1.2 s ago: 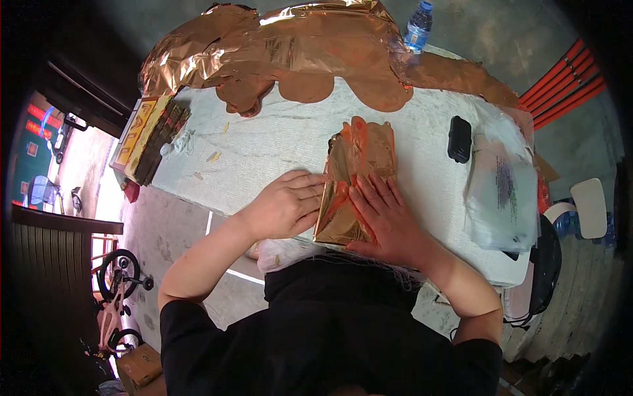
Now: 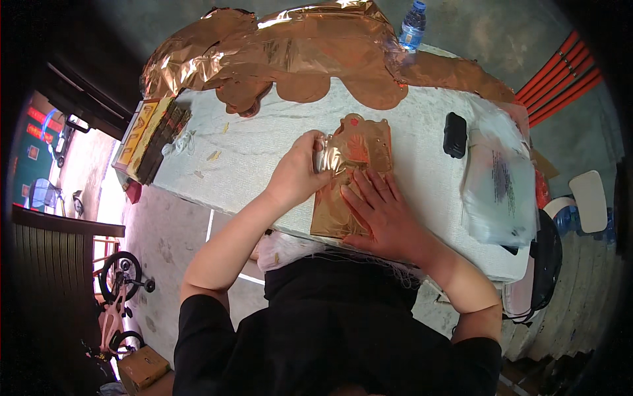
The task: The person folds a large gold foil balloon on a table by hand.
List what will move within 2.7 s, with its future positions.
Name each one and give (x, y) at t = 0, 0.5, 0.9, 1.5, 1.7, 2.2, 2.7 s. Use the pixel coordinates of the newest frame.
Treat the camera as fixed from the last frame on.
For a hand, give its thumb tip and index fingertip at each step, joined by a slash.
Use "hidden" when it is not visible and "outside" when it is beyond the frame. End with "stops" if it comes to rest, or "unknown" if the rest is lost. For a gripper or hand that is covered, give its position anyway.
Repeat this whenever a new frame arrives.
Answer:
left hand: (327, 173)/(321, 140) (328, 160)/(324, 131) (327, 159)/(322, 156) (328, 153)/(319, 158) (332, 161)/(324, 162) stops

